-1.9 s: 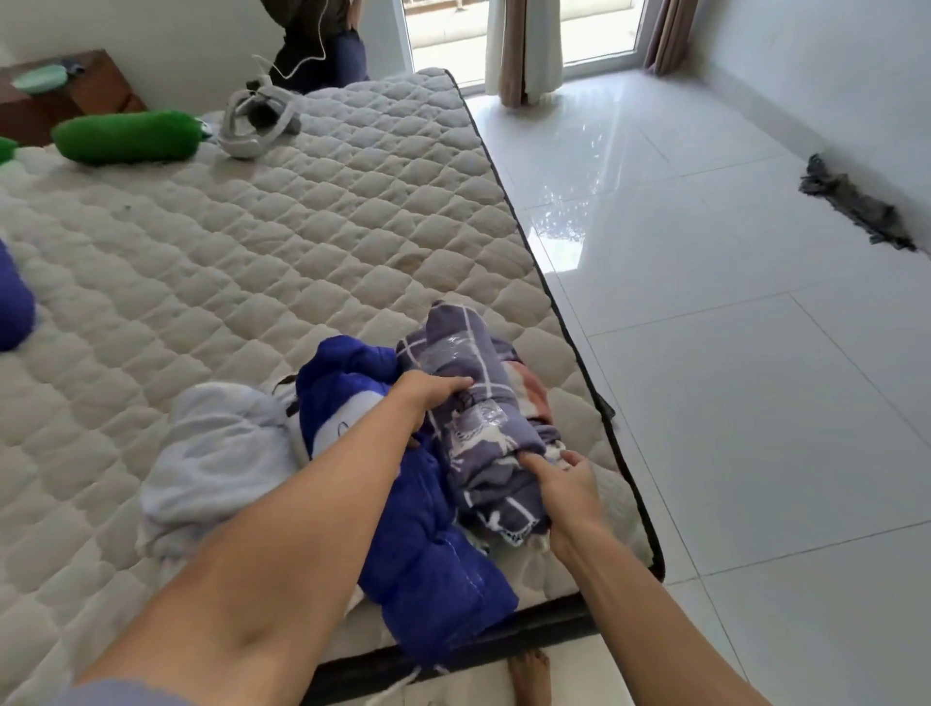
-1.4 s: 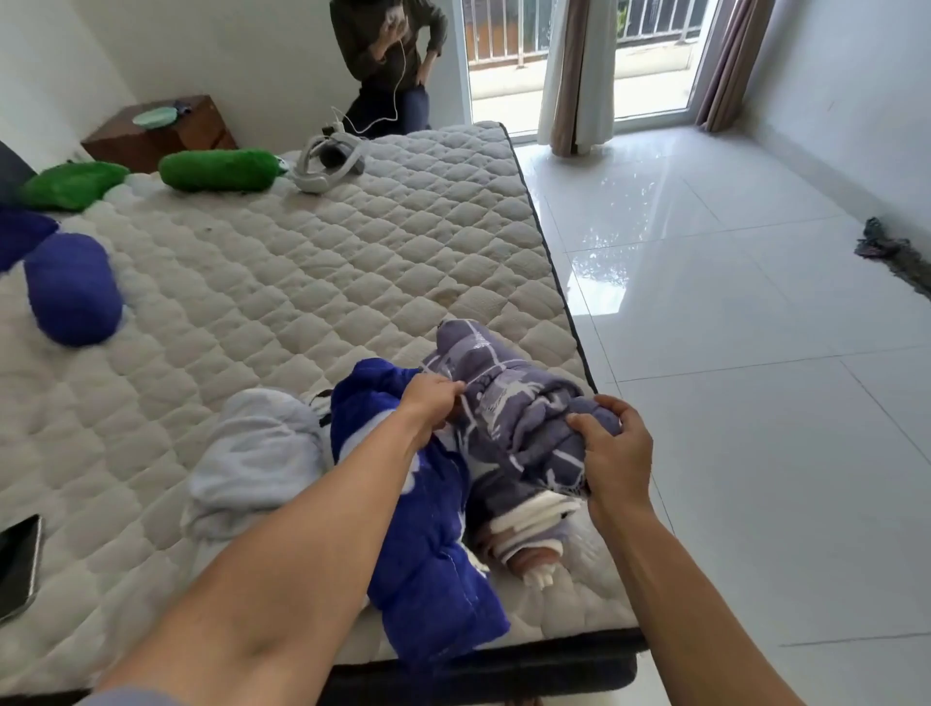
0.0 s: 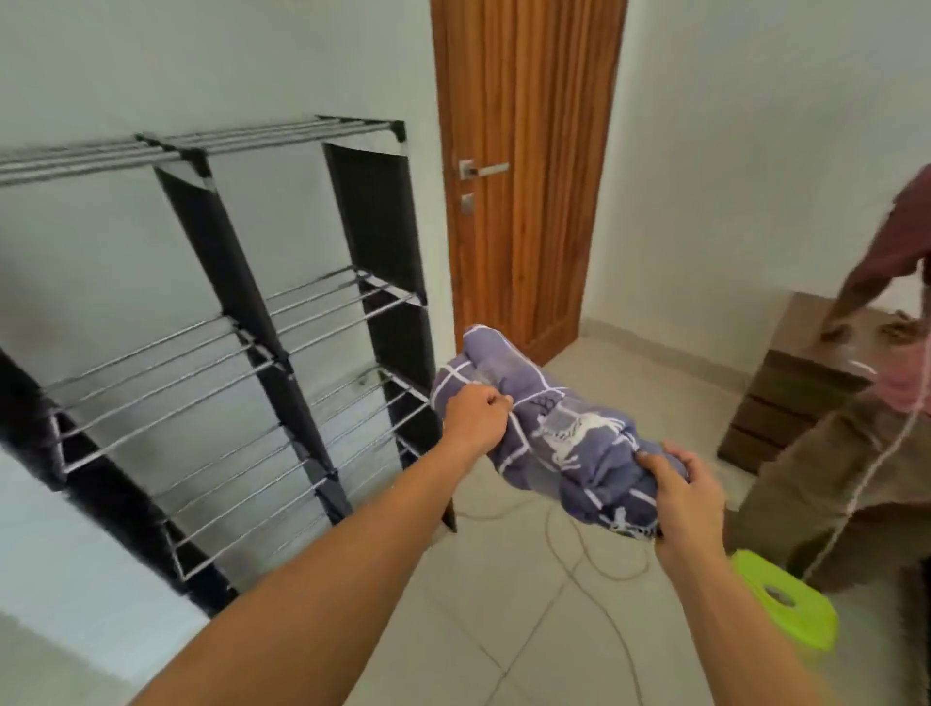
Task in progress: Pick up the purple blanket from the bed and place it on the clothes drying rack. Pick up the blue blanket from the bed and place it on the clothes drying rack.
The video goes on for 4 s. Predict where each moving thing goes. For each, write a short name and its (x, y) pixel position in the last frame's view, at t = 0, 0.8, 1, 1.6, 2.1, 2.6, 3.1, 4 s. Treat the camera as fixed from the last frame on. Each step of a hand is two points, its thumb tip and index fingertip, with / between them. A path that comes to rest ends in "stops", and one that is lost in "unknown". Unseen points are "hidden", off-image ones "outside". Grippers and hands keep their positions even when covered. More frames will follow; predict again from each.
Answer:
purple patterned blanket: (553, 434) (386, 286) (378, 268) (361, 273) (378, 283) stops
left hand: (506, 395)/(507, 415) (347, 241)/(350, 261) (338, 224)/(343, 241) (321, 234)/(326, 246) (362, 224)/(363, 230) (630, 348)/(633, 356) outside unknown
right hand: (637, 456)/(648, 445) (437, 291)/(443, 278) (411, 274)/(420, 257) (375, 270)/(399, 256) (399, 288)/(424, 270) (670, 401)/(691, 395) outside unknown

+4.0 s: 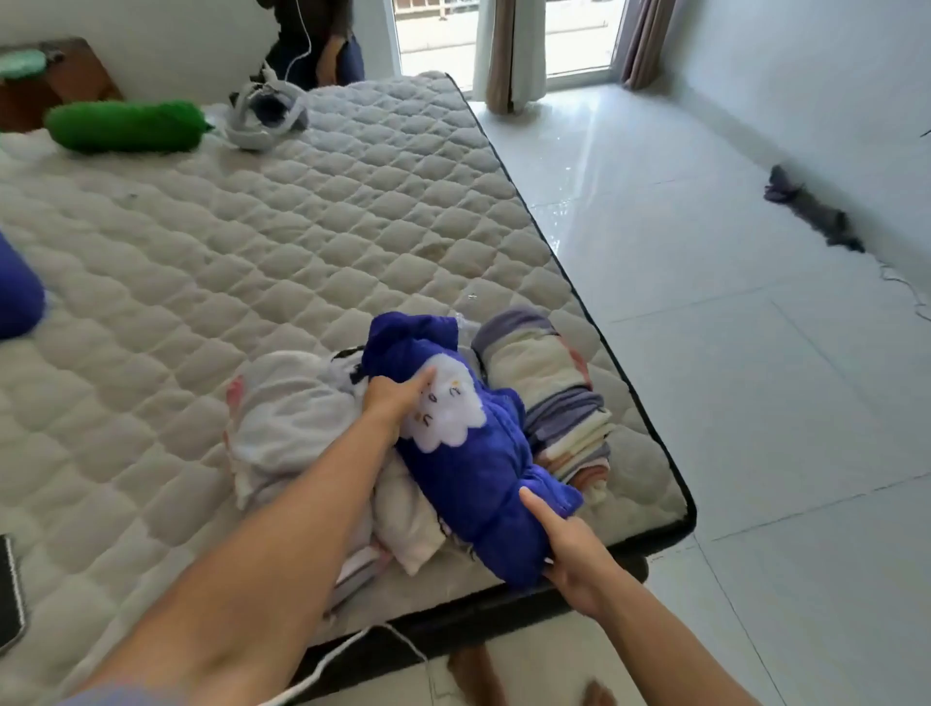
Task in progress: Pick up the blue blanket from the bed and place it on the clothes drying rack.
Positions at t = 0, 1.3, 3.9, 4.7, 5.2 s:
blue blanket with cloud patch: (463, 444) (506, 659) hidden hidden hidden
left hand: (434, 364)/(392, 384) (362, 681)/(377, 704) unknown
right hand: (513, 493)/(526, 490) (587, 581)/(559, 534) unknown

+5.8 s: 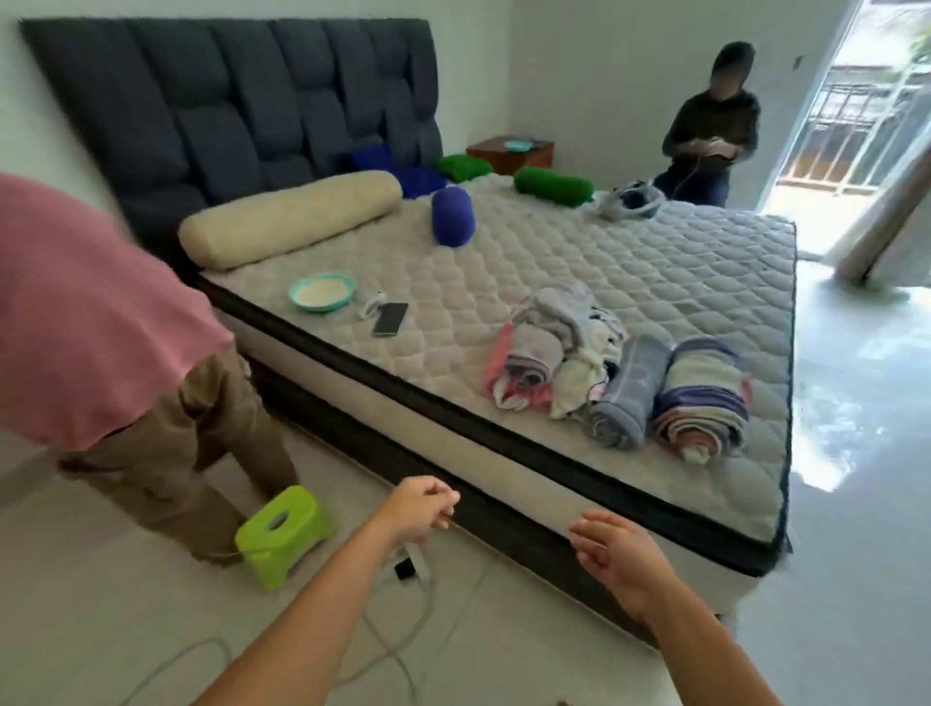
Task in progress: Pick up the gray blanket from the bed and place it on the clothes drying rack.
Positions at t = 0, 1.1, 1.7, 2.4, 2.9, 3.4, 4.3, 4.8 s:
light gray blanket: (544, 332) (554, 302) (562, 294) (496, 344) outside hidden hidden hidden
left hand: (454, 494)/(453, 503) (570, 294)/(554, 275) (544, 293)/(538, 291) (432, 346)/(423, 345) outside unknown
right hand: (578, 529)/(575, 519) (561, 346)/(532, 365) (577, 354)/(569, 361) (544, 355)/(534, 361) (396, 612)/(402, 617) unknown

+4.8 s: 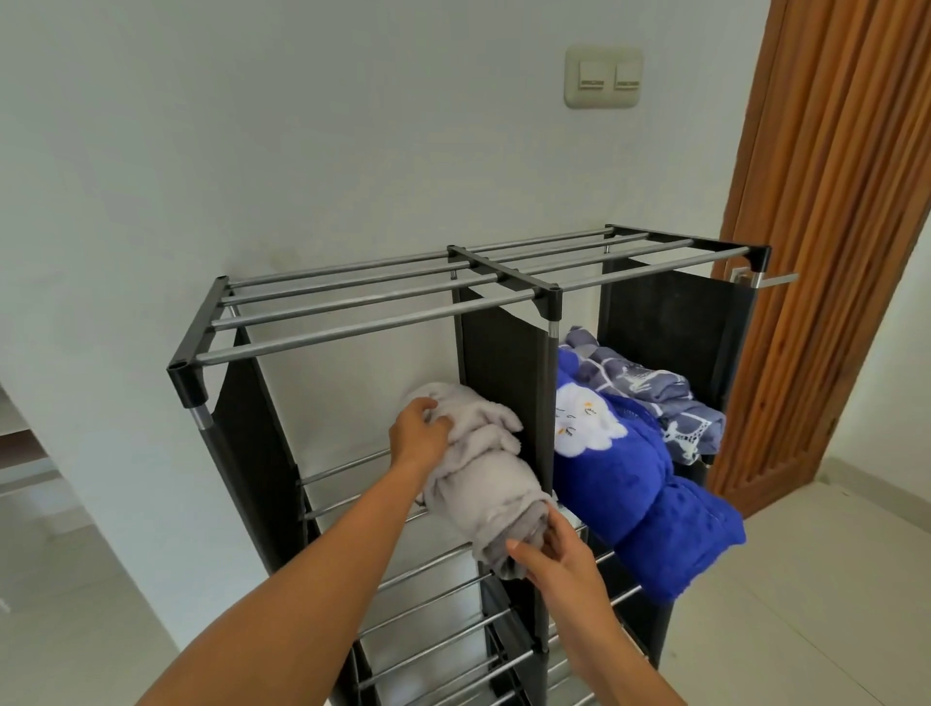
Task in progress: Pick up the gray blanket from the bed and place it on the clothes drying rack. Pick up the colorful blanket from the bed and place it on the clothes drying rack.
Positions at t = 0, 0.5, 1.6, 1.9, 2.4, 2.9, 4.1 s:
left hand: (442, 415)/(434, 400) (448, 430)/(434, 419) outside unknown

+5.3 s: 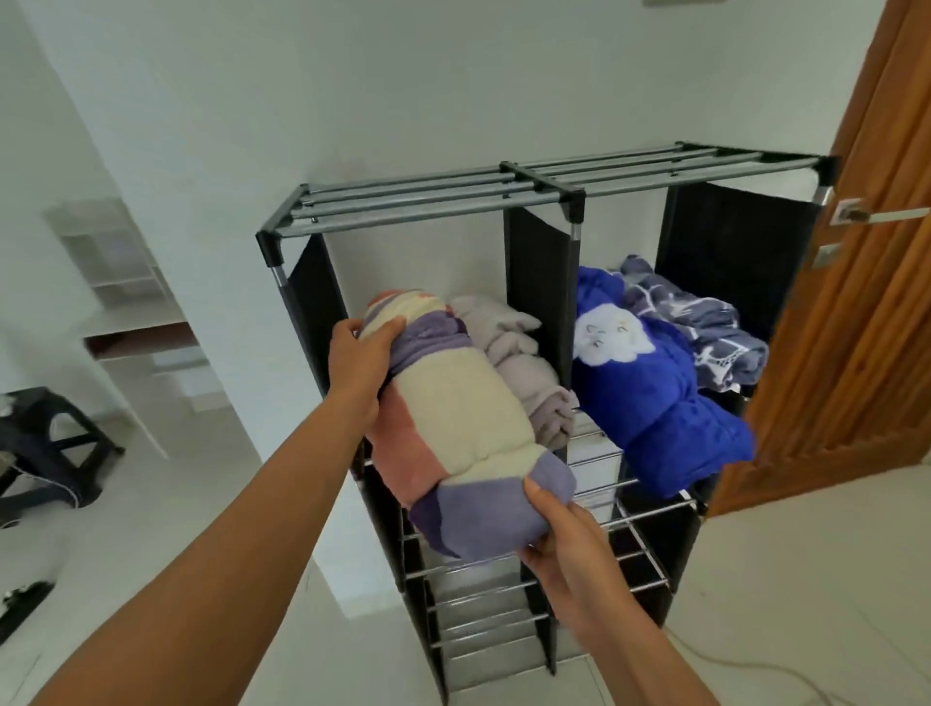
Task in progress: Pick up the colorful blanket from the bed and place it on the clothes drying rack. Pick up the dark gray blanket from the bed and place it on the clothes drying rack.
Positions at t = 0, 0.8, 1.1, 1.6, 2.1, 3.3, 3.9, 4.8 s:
colorful striped blanket: (451, 425) (394, 384) (391, 388) (386, 391) hidden hidden hidden hidden
left hand: (401, 318)/(373, 320) (414, 327)/(413, 328) (422, 359)/(423, 352) (540, 426)/(544, 426) outside unknown
right hand: (523, 483)/(517, 489) (425, 392)/(413, 394) (428, 405)/(417, 406) (547, 561)/(542, 561) unknown

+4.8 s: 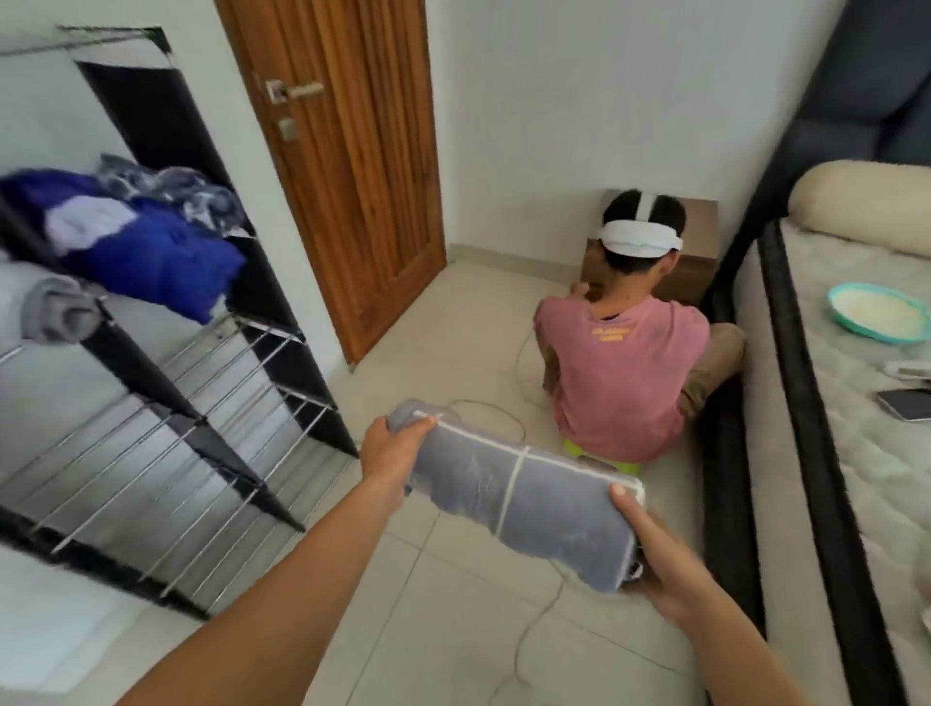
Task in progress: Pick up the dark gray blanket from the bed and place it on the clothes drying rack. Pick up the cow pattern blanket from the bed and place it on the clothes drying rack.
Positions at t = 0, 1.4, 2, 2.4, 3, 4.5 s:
dark gray plaid blanket: (515, 495) (268, 287) (255, 285) (261, 276) (305, 308) hidden
left hand: (441, 415)/(412, 420) (265, 310)/(261, 326) (271, 314)/(248, 329) (297, 310)/(278, 320) (548, 376)/(543, 375) outside
right hand: (615, 488)/(600, 497) (307, 322)/(309, 334) (302, 326)/(297, 337) (334, 321)/(341, 332) (651, 429)/(643, 427) outside

